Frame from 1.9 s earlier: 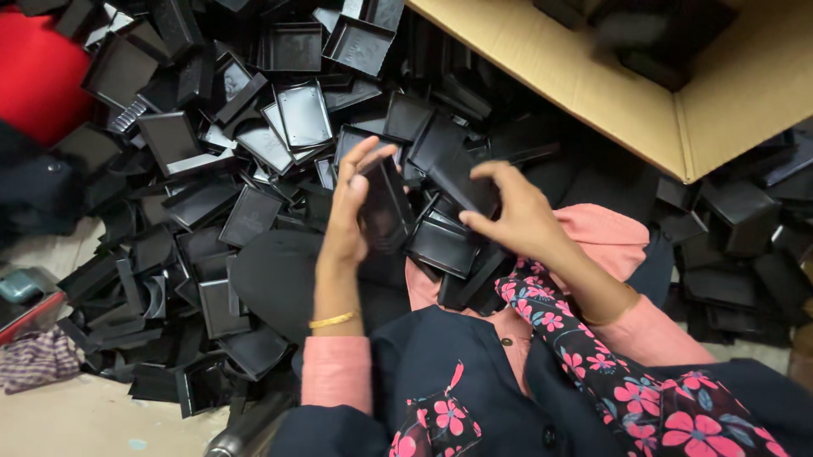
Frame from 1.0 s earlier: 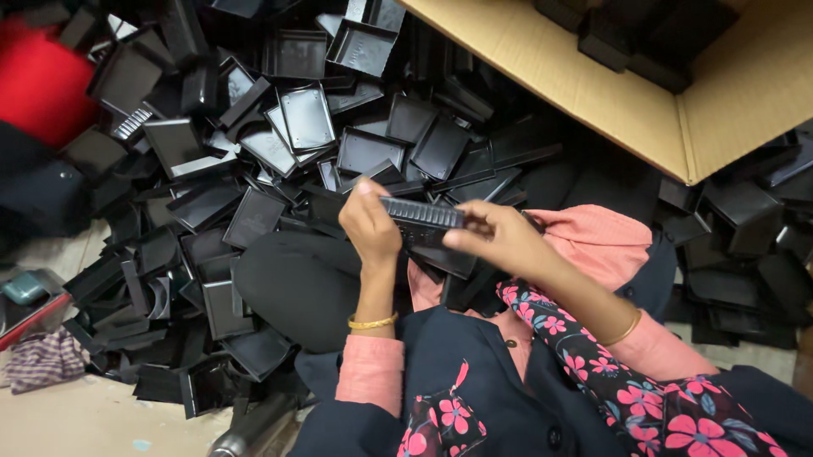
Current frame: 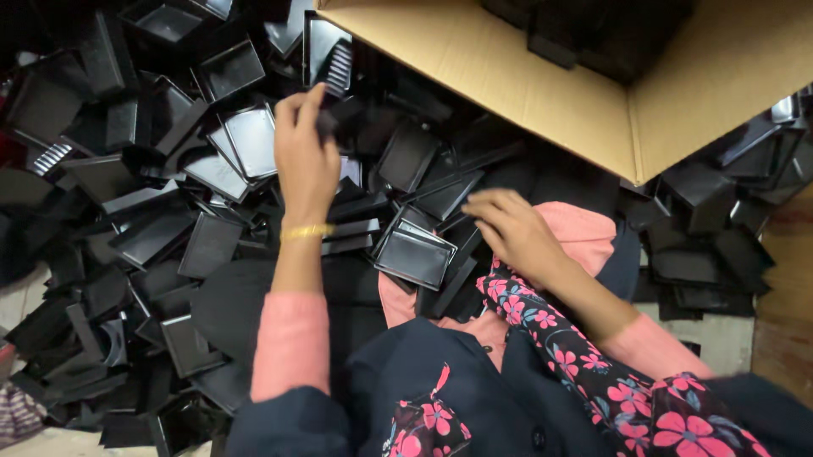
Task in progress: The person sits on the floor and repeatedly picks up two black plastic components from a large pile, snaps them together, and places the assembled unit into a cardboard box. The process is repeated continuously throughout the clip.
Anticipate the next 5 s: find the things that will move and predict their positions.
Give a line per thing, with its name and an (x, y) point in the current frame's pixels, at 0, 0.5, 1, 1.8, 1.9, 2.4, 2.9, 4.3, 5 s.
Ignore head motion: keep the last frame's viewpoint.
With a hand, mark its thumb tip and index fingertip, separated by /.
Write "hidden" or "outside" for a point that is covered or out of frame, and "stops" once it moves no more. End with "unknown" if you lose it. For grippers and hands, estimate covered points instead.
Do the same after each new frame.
black ribbed plastic tray: (343, 123) (409, 232) (414, 225) (455, 133) (638, 5) hidden hidden hidden hidden
black plastic cover: (447, 196) (444, 200) (430, 219) (455, 132) (638, 5) hidden hidden hidden hidden
black ribbed plastic tray: hidden hidden hidden (257, 118) (234, 133) (348, 203) (390, 190) hidden hidden
black plastic cover: hidden hidden hidden hidden hidden (473, 163) (429, 217) hidden hidden
black ribbed plastic tray: hidden hidden hidden hidden hidden (307, 127) (307, 127) (333, 128) (370, 195)
left hand: (330, 141)/(323, 94) (386, 195)/(396, 161) (370, 192)/(405, 176) (330, 163)/(329, 167) (291, 147)/(278, 143) (328, 209)/(307, 185) (411, 213)/(367, 158) (378, 177)/(360, 112) (291, 181)/(332, 147)
right hand: (477, 225)/(466, 207) (457, 208)/(458, 184) (428, 250)/(438, 192) (478, 171)/(492, 160) (638, 77)/(610, 67) (481, 197)/(487, 174) (430, 250)/(446, 210) (582, 88)/(568, 70) (471, 166)/(423, 138)

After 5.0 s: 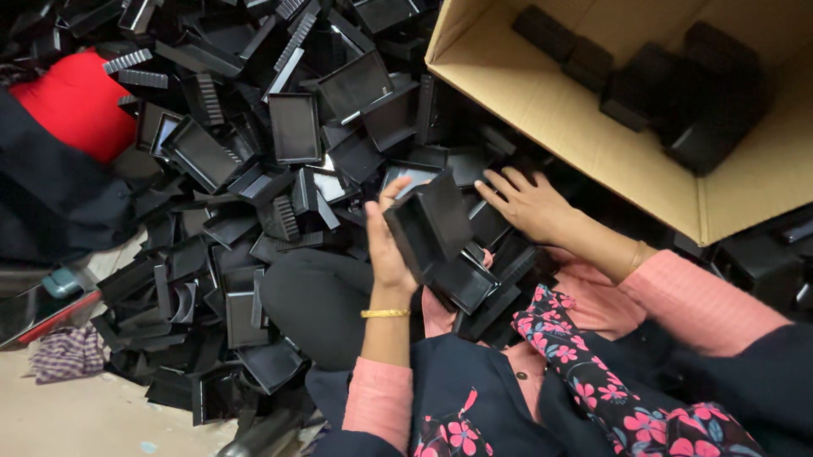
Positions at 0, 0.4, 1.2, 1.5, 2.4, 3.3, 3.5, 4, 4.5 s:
black ribbed plastic tray: (429, 223) (437, 250) (431, 254) (437, 254) hidden hidden hidden hidden hidden
black plastic cover: (467, 168) (502, 188) (438, 265) (438, 263) hidden hidden hidden hidden hidden
black ribbed plastic tray: hidden hidden hidden hidden (395, 224) (455, 251) (454, 258) hidden hidden
black plastic cover: hidden hidden (480, 217) (480, 217) (477, 204) (458, 261) (455, 268) hidden hidden
black ribbed plastic tray: hidden hidden hidden hidden hidden hidden hidden (416, 257) (440, 245)
left hand: (365, 201)/(404, 177) (373, 194)/(359, 173) (376, 214)/(394, 230) (376, 211)/(394, 230) (341, 199)/(351, 171) (408, 208)/(422, 221) (406, 207)/(412, 227) (413, 226)/(405, 219) (434, 228)/(420, 202)
right hand: (522, 214)/(480, 182) (508, 232)/(534, 159) (457, 291)/(463, 253) (459, 282)/(475, 256) (481, 232)/(485, 185) (466, 271)/(463, 260) (464, 286)/(478, 256) (517, 280)/(499, 249) (480, 272)/(502, 240)

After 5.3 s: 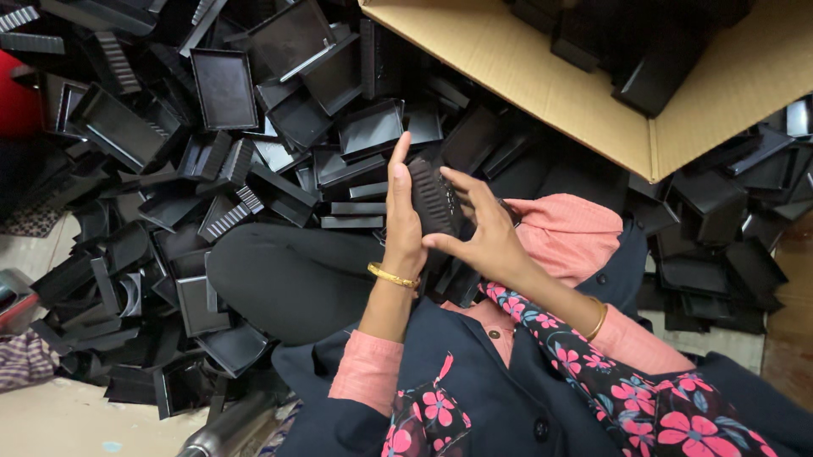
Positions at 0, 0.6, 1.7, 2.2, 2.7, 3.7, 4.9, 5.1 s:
black ribbed plastic tray: hidden hidden (309, 132) (434, 198) (447, 224) (436, 217) hidden hidden
black plastic cover: hidden hidden (480, 204) (505, 225) (530, 181) (449, 220) hidden hidden
left hand: (396, 166)/(409, 135) (415, 174)/(418, 169) (341, 171)/(321, 163) (405, 192)/(397, 155) (444, 197)/(453, 187) (398, 169)/(435, 165) (412, 195)/(404, 156) (444, 212)/(433, 151)
right hand: (425, 243)/(448, 169) (436, 231)/(424, 193) (504, 221)/(492, 204) (525, 260)/(498, 202) (528, 227)/(535, 146) (448, 235)/(442, 197) (499, 188)/(514, 155) (467, 200)/(477, 174)

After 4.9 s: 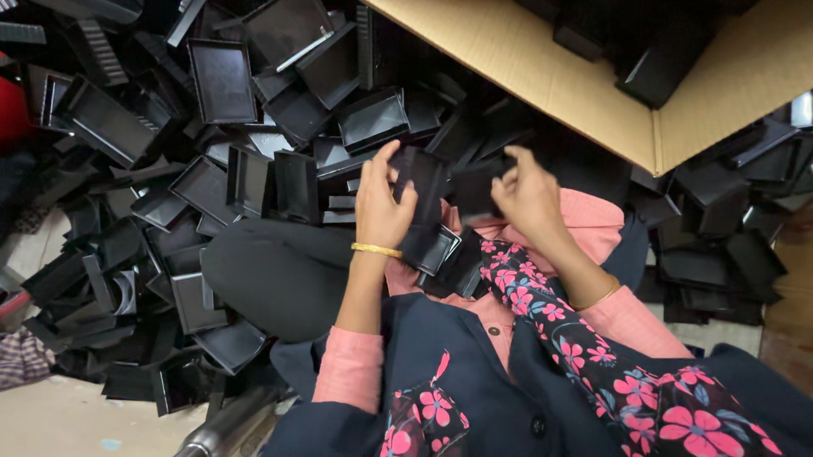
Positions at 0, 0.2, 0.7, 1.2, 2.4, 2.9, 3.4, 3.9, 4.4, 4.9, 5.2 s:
black ribbed plastic tray: (419, 184) (423, 182) (428, 195) (412, 211) hidden hidden hidden hidden hidden hidden hidden
black plastic cover: (479, 188) (464, 191) (438, 192) (414, 227) hidden hidden hidden hidden hidden hidden hidden
black ribbed plastic tray: hidden hidden hidden hidden (380, 186) (393, 181) (394, 180) (408, 208) outside hidden hidden
black plastic cover: hidden hidden hidden hidden (401, 178) (407, 177) (408, 175) (409, 221) outside hidden hidden
black ribbed plastic tray: (330, 67) (330, 67) (330, 67) (330, 67) (330, 67) (330, 67) (330, 67) (330, 67) (351, 101) (368, 129) (383, 159)
black plastic cover: hidden hidden hidden hidden hidden hidden hidden (443, 158) (443, 158) (440, 169) (427, 172)
left hand: (406, 188)/(396, 148) (438, 204)/(426, 143) (398, 165)/(419, 153) (352, 167)/(376, 185) (346, 153)/(368, 123) (358, 156)/(382, 122) (363, 158)/(384, 124) (357, 150)/(385, 167) (392, 37)/(360, 11) (363, 164)/(339, 125) (358, 148)/(378, 123)
right hand: (492, 180)/(507, 146) (460, 192)/(470, 165) (441, 224)/(454, 167) (438, 247)/(451, 206) (404, 208)/(411, 167) (404, 214)/(413, 155) (407, 211)/(425, 151) (419, 222)/(408, 202) (639, 33)/(603, 36) (453, 145)/(445, 128) (425, 190)/(433, 156)

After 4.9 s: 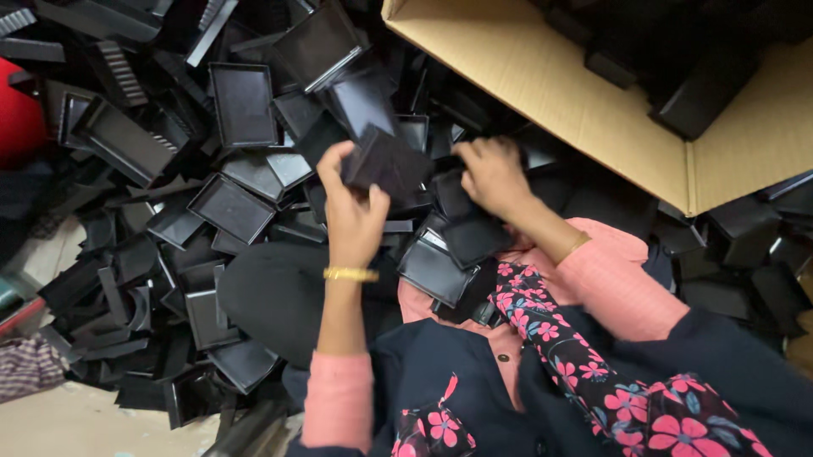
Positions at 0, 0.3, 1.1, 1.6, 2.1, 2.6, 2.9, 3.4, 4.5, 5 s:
black ribbed plastic tray: (385, 165) (400, 194) (403, 225) (411, 248) (535, 45) hidden hidden hidden hidden hidden
black plastic cover: (453, 190) (441, 198) (418, 214) (421, 248) (539, 44) hidden hidden hidden hidden hidden
black ribbed plastic tray: hidden hidden hidden hidden hidden (309, 139) (273, 163) (301, 182) (327, 205) hidden
black plastic cover: hidden hidden hidden hidden hidden (390, 125) (423, 107) (323, 158) (333, 214) hidden
black ribbed plastic tray: hidden hidden hidden hidden hidden (239, 108) (239, 108) (239, 108) (239, 108) (291, 124)
left hand: (377, 189)/(354, 150) (372, 175)/(393, 148) (394, 207)/(395, 148) (367, 182)/(385, 188) (226, 105)/(219, 103) (300, 144)/(265, 126) (229, 161)/(246, 116) (262, 168)/(280, 130) (247, 171)/(299, 186) (277, 122)/(263, 110)
right hand: (467, 166)/(460, 148) (439, 215)/(447, 180) (424, 244)/(431, 173) (424, 248)/(408, 217) (541, 107)/(528, 89) (389, 165)/(387, 112) (415, 119)/(420, 83) (346, 199)/(318, 118) (362, 227)/(376, 199) (384, 90)/(366, 65)

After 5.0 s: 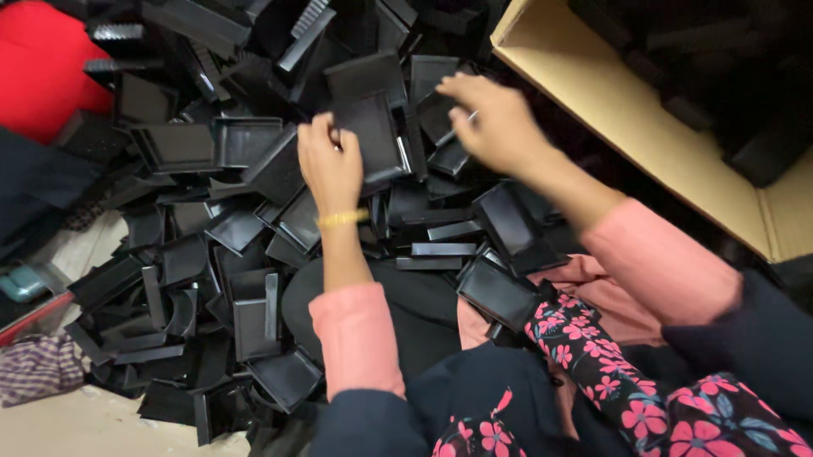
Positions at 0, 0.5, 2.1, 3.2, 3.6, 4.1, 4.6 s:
black ribbed plastic tray: (368, 137) (386, 202) (666, 86) hidden hidden hidden hidden
black plastic cover: (451, 155) (458, 157) (666, 85) hidden hidden hidden hidden
black ribbed plastic tray: hidden (375, 145) (363, 157) (394, 198) (393, 204) (410, 226) hidden
black plastic cover: hidden hidden hidden (406, 189) (403, 196) (412, 239) hidden
left hand: (342, 133)/(330, 120) (353, 191)/(358, 149) (416, 140)/(388, 120) (353, 181)/(388, 161) (338, 182)/(376, 157) (348, 188)/(373, 199) (433, 144)/(422, 141)
right hand: (464, 112)/(450, 87) (487, 171)/(464, 146) (636, 134)/(606, 119) (420, 222)/(415, 152) (414, 240)/(417, 182) (436, 254)/(444, 228) (615, 145)/(601, 141)

